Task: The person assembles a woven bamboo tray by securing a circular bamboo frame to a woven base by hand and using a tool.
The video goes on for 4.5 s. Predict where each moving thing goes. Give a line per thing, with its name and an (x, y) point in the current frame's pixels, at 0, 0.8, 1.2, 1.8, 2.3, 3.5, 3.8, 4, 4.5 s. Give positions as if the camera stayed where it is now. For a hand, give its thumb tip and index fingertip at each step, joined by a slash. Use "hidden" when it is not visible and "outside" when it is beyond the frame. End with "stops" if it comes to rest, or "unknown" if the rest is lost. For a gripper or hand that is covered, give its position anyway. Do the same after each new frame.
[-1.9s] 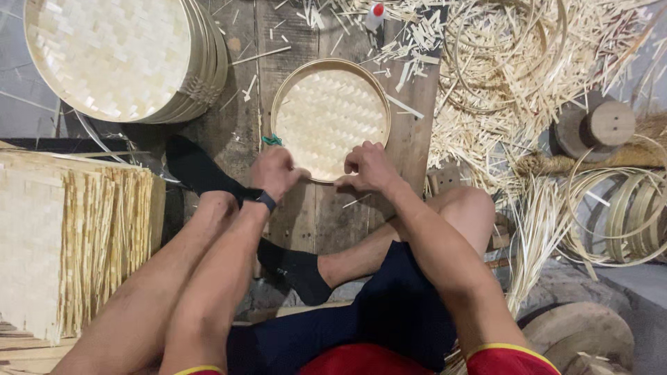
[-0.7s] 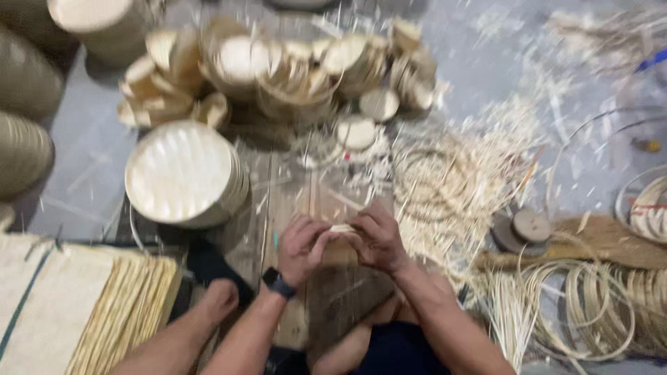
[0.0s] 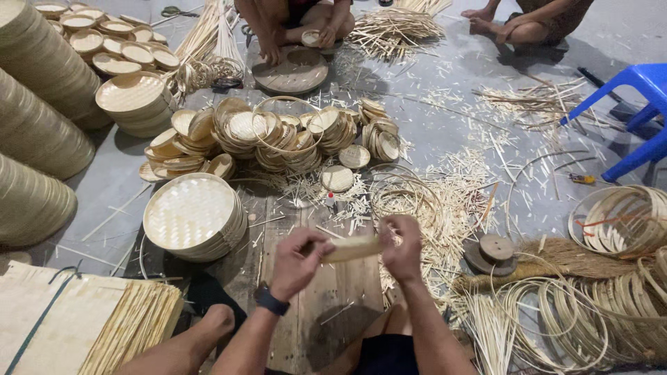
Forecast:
round woven bamboo tray with inner rim: (352, 249) (335, 244) (334, 285) (326, 280) (332, 279) (329, 273) (325, 267) (325, 270) (329, 266)
small green clip: (303, 240) (319, 198) (331, 249) (347, 251) (371, 270) (379, 266) (379, 268) stops
left hand: (331, 246)/(328, 244) (286, 235)/(291, 237) (320, 283)/(311, 276) (345, 329)/(337, 331) (331, 328)/(329, 326) (341, 320)/(339, 319) (343, 318)/(337, 319) (342, 319)/(337, 320) (307, 287)/(291, 278)
right hand: (382, 222)/(384, 223) (373, 245)/(374, 243) (368, 303)/(372, 303) (335, 299)/(343, 301) (339, 301)/(346, 302) (370, 269)/(371, 270) (339, 287)/(342, 281) (336, 284)/(342, 282) (368, 270)/(374, 265)

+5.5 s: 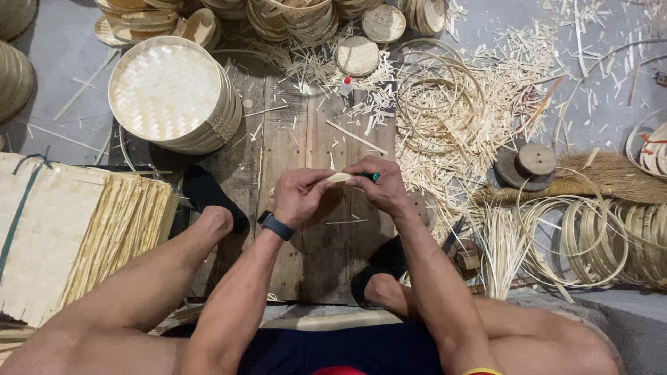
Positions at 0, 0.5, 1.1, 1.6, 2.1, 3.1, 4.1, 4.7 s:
round woven bamboo tray with inner rim: (338, 180) (199, 141) outside outside hidden hidden hidden hidden
small green clip: (374, 177) (423, 127) (439, 66) hidden hidden hidden hidden (438, 129)
round pale woven bamboo tray: (165, 89) (165, 89) (165, 89) (165, 89) (165, 89) (155, 78) (337, 172) (366, 152)
thin bamboo hoop: hidden hidden hidden hidden hidden (458, 104) (459, 100) (386, 123)
left hand: (326, 182)/(329, 172) (149, 134)/(159, 130) (71, 153)/(72, 137) (178, 112)/(180, 98) (158, 86)/(146, 81) (99, 102)/(95, 93) (307, 180)/(296, 177) (333, 111)/(333, 108)
right hand: (347, 182)/(345, 170) (402, 120)/(402, 118) (410, 59)/(414, 65) (625, 161)/(616, 168) (520, 158)/(516, 157) (389, 203)/(395, 209) (474, 139)/(470, 145) (420, 121)/(424, 115)

